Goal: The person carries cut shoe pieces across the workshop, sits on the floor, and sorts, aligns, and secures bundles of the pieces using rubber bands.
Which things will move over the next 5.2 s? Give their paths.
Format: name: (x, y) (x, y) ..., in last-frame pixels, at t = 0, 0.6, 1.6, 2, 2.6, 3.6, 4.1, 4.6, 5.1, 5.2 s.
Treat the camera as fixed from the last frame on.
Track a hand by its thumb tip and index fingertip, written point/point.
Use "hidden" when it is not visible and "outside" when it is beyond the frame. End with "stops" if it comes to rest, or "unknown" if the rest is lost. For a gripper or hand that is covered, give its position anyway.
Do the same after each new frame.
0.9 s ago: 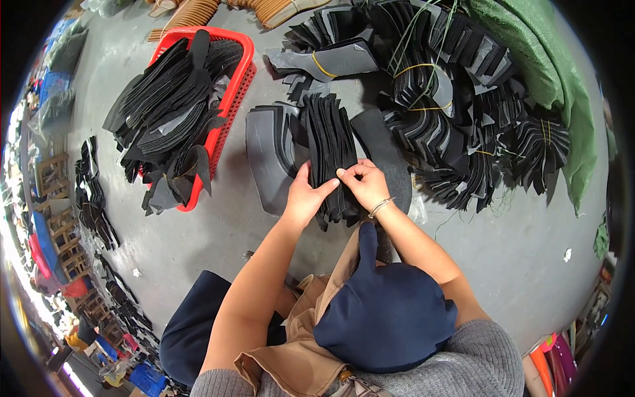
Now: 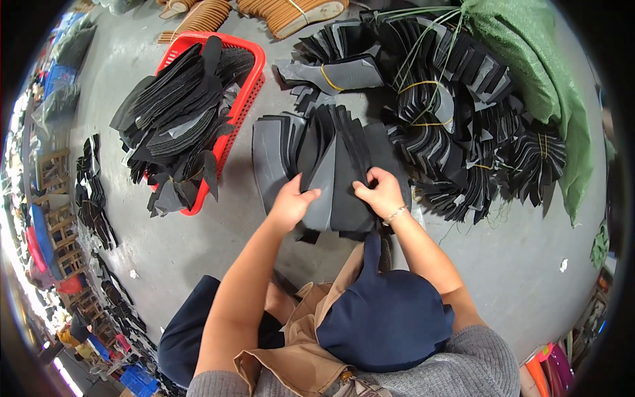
thick stack of black and gray shoe pieces: (347, 171) (381, 127) (348, 155) (343, 156) (330, 165) (156, 145) stops
stack of gray-faced shoe pieces: (316, 174) (339, 163) (339, 163) (339, 163) (339, 163) (339, 163) (340, 165) (346, 171) (307, 158) (302, 157)
small stack of curved black shoe pieces: (385, 154) (385, 154) (385, 154) (385, 154) (385, 154) (385, 154) (385, 154) (381, 173) hidden hidden
left hand: (321, 191)/(317, 176) (329, 197)/(308, 183) (328, 166)/(334, 169) (327, 168)/(334, 166) (329, 179)/(328, 159) (140, 145)/(139, 147) (334, 193)/(313, 176) (350, 185)/(327, 177) (313, 155)/(324, 155) (317, 168)/(312, 160)
right hand: (355, 186)/(371, 190) (397, 164)/(419, 167) (368, 182)/(382, 177) (364, 182)/(377, 175) (374, 178)/(370, 168) (388, 188)/(390, 183) (351, 193)/(354, 159) (390, 190)/(414, 173) (331, 208)/(330, 174) (314, 218)/(314, 185)

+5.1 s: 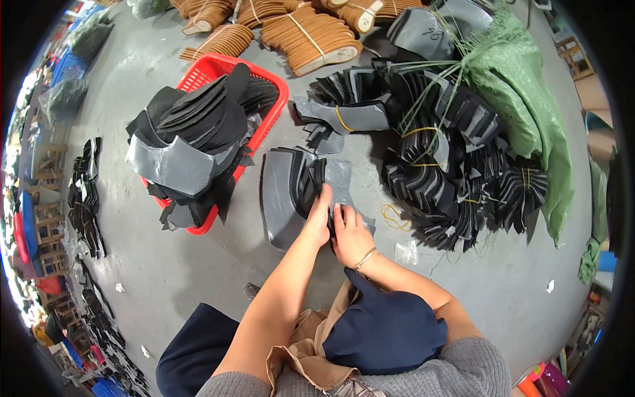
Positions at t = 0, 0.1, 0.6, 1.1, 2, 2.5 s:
stack of gray-faced shoe pieces: (319, 191) (317, 188) (295, 193) (297, 212) (332, 222) (284, 222)
yellow rubber band: (395, 216) (395, 216) (395, 216) (395, 216) (363, 229) (329, 239)
left hand: (324, 188)/(332, 189) (328, 200)/(322, 193) (290, 193)/(286, 188) (298, 226)/(296, 208) (327, 249)/(328, 217) (291, 222)/(274, 208)
right hand: (337, 238)/(340, 206) (324, 245)/(325, 215) (302, 199)/(313, 192) (353, 219)/(362, 210) (376, 199)/(370, 191) (377, 272)/(366, 255)

